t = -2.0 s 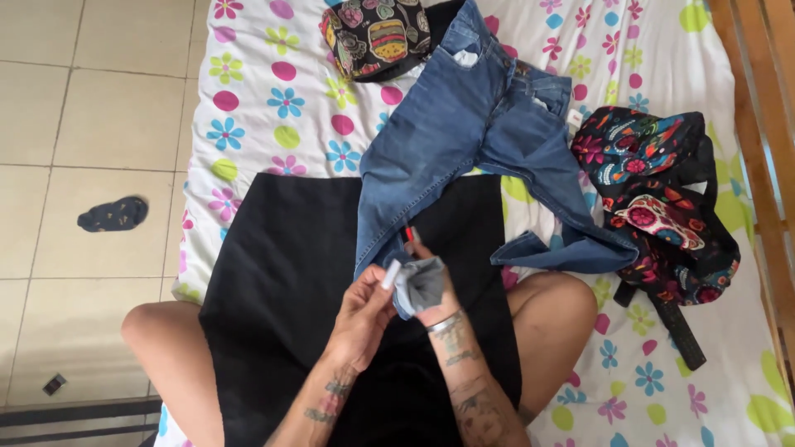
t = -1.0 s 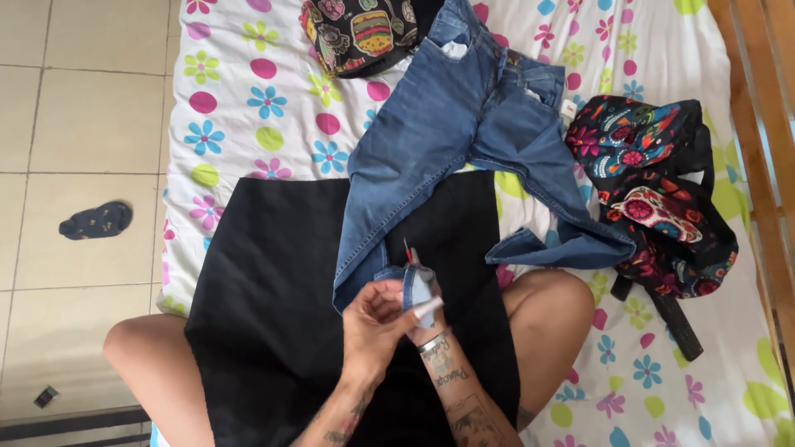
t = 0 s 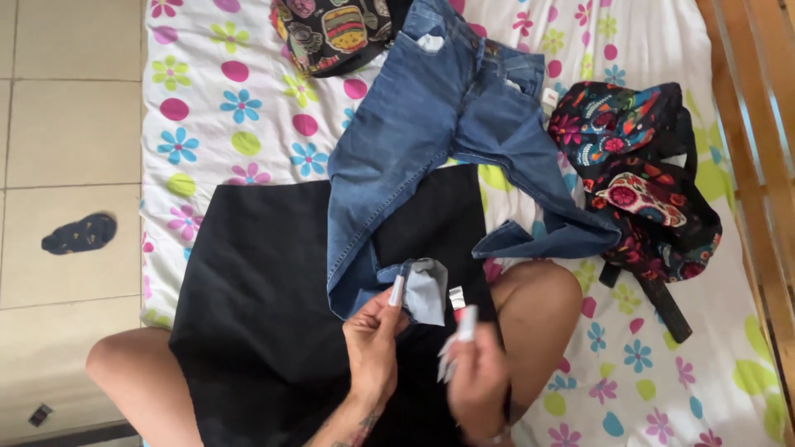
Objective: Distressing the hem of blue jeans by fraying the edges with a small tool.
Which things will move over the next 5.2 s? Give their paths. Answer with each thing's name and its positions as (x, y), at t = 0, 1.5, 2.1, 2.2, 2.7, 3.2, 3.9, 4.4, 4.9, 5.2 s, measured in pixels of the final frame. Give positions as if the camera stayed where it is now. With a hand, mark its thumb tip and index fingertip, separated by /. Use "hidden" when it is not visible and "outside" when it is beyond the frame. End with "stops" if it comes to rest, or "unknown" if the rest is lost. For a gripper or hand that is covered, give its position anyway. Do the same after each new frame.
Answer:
blue jeans: (427, 144) (427, 143) (431, 141) (431, 142) (433, 142) (438, 144) (442, 136) (428, 138) (431, 146) (433, 143)
small red seam ripper: (461, 315) (436, 322) (438, 319) (441, 323) (442, 324) (447, 326) (432, 316) (411, 302) (445, 226) (435, 222)
left hand: (397, 306)/(405, 292) (404, 306)/(417, 293) (414, 312)/(425, 299) (411, 309)/(425, 297) (412, 310)/(425, 297) (431, 328)/(433, 304) (418, 323)/(425, 320) (363, 291)/(369, 294) (359, 294)/(360, 297) (370, 299)/(376, 298)
right hand: (467, 340)/(460, 331) (447, 334)/(430, 348) (449, 335)/(433, 350) (450, 337)/(435, 350) (452, 339)/(437, 349) (454, 338)/(433, 341) (436, 333)/(424, 313) (429, 315)/(411, 314) (449, 265)/(460, 238) (403, 341)/(401, 308)

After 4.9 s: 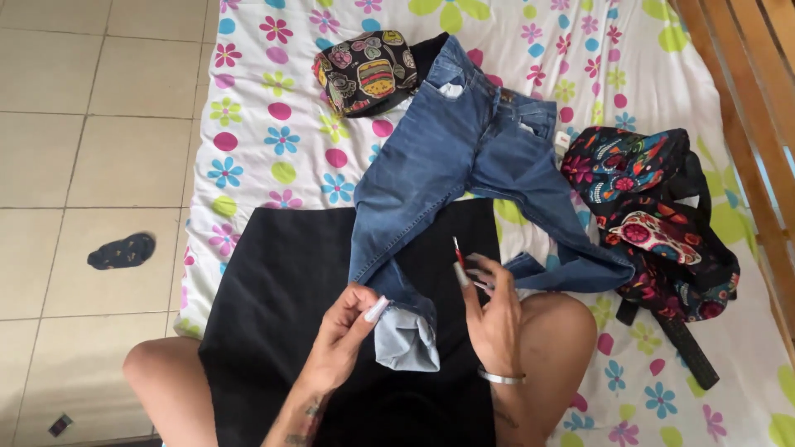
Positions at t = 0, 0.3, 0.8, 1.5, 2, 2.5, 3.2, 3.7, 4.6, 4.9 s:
blue jeans: (447, 180) (449, 177) (443, 180) (439, 183) (443, 183) (440, 183) (444, 176) (445, 176) (439, 183) (431, 187)
left hand: (377, 312)/(377, 315) (387, 317)/(393, 316) (389, 335)/(391, 324) (396, 357)/(403, 335) (402, 361)/(393, 346) (390, 332)/(387, 349) (370, 318)/(367, 358) (365, 320)/(370, 338) (371, 424)/(393, 423) (363, 390)/(351, 377)
right hand: (462, 292)/(472, 266) (417, 358)/(416, 328) (436, 335)/(436, 325) (410, 365)/(426, 338) (407, 304)/(413, 333) (415, 307)/(411, 331) (415, 313)/(417, 322) (418, 306)/(410, 307) (404, 417)/(409, 397) (404, 390)/(398, 392)

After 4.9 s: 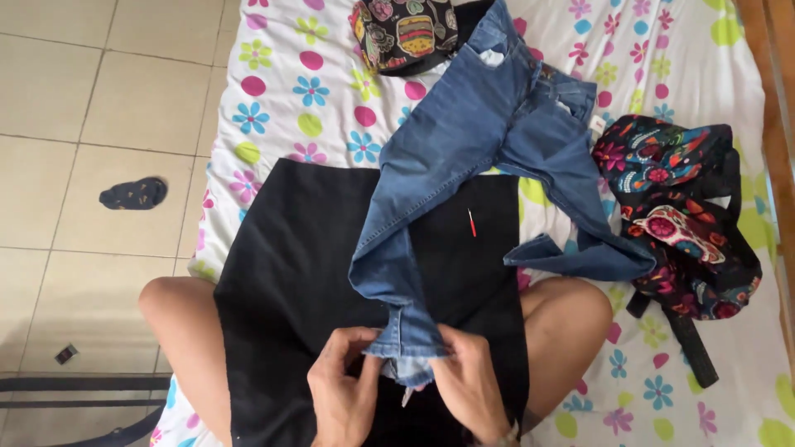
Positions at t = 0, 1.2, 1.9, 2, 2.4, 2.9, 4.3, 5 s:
small red seam ripper: (472, 223) (472, 223) (472, 223) (472, 223) (474, 221) hidden (443, 321) (448, 313)
left hand: (382, 349)/(371, 335) (378, 301)/(384, 319) (382, 348)/(382, 337) (382, 337)/(383, 326) (393, 299)/(389, 311) (396, 292)/(407, 288) (395, 299)/(393, 319) (401, 310)/(397, 316)
right hand: (421, 353)/(415, 355) (417, 352)/(419, 341) (404, 315)/(396, 321) (418, 296)/(410, 293) (472, 231)/(479, 232) (449, 357)/(452, 344) (455, 338)/(478, 319) (459, 335)/(482, 313)

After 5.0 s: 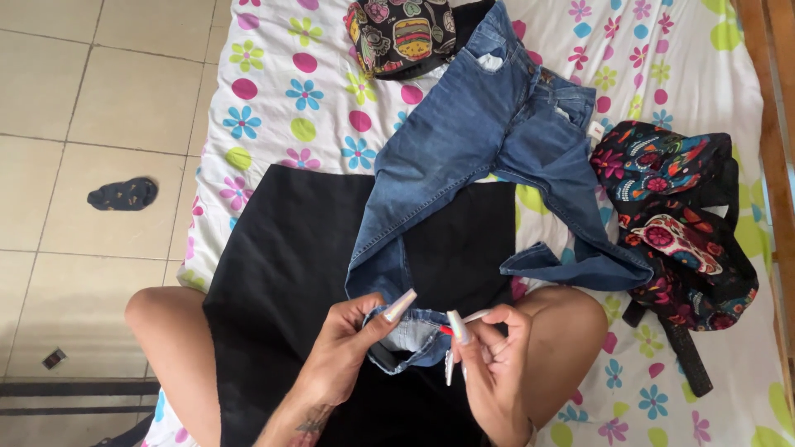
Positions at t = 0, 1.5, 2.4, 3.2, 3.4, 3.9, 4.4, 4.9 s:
blue jeans: (471, 159) (470, 158) (469, 159) (447, 164) (443, 165) (456, 162) (464, 160) (471, 156)
small red seam ripper: (446, 330) (446, 341) (443, 335) (417, 343) (417, 341) (416, 336) (407, 340) (503, 262)
left hand: (397, 324)/(393, 331) (396, 327)/(412, 305) (399, 326)/(414, 302) (402, 329)/(406, 303) (398, 328)/(401, 305) (383, 314)/(395, 314) (350, 406)/(354, 373) (388, 304)/(387, 294)
right hand: (457, 348)/(481, 327) (463, 344)/(477, 323) (460, 340)/(477, 319) (436, 339)/(458, 321) (427, 339)/(443, 324) (444, 330)/(459, 305) (426, 340)/(416, 334) (490, 289)/(508, 264)

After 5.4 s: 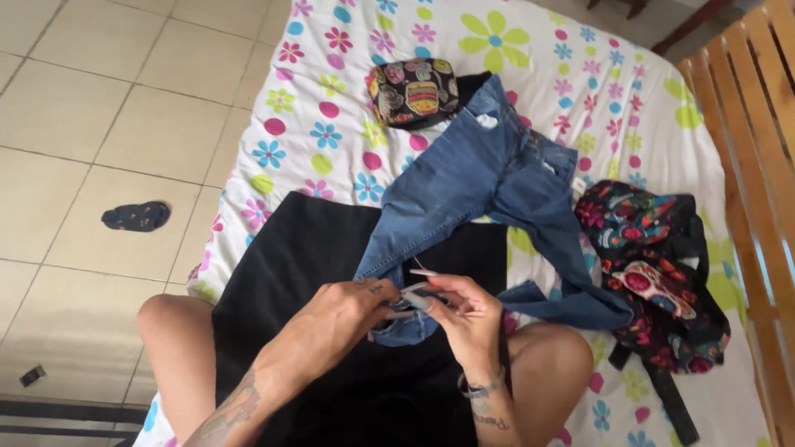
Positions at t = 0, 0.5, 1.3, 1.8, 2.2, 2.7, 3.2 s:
blue jeans: (468, 200) (487, 193) (499, 204) (485, 200) (475, 197) stops
small red seam ripper: (429, 274) (443, 277) (448, 283) (430, 297) (417, 308) (401, 320) (403, 325)
left hand: (385, 317)/(389, 310) (379, 327)/(380, 319) (405, 307)/(404, 305) unknown
right hand: (423, 306)/(433, 280) (423, 308)/(437, 298) (439, 321)/(444, 295) unknown

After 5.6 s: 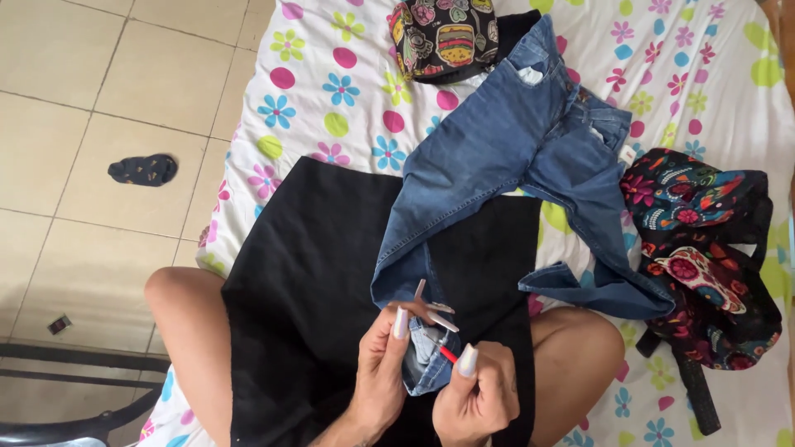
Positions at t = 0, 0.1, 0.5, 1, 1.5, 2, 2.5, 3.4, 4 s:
small red seam ripper: hidden hidden (447, 352) (437, 348) (440, 350) (436, 347) (437, 347) (452, 357) (463, 363)
left hand: (409, 396)/(439, 399) (409, 349)/(440, 352) (404, 321)/(433, 324) (401, 324)/(430, 320) (398, 327)/(425, 322) (399, 326)/(423, 320) (398, 324)/(424, 321) (397, 324)/(417, 318) (390, 316)/(414, 314)

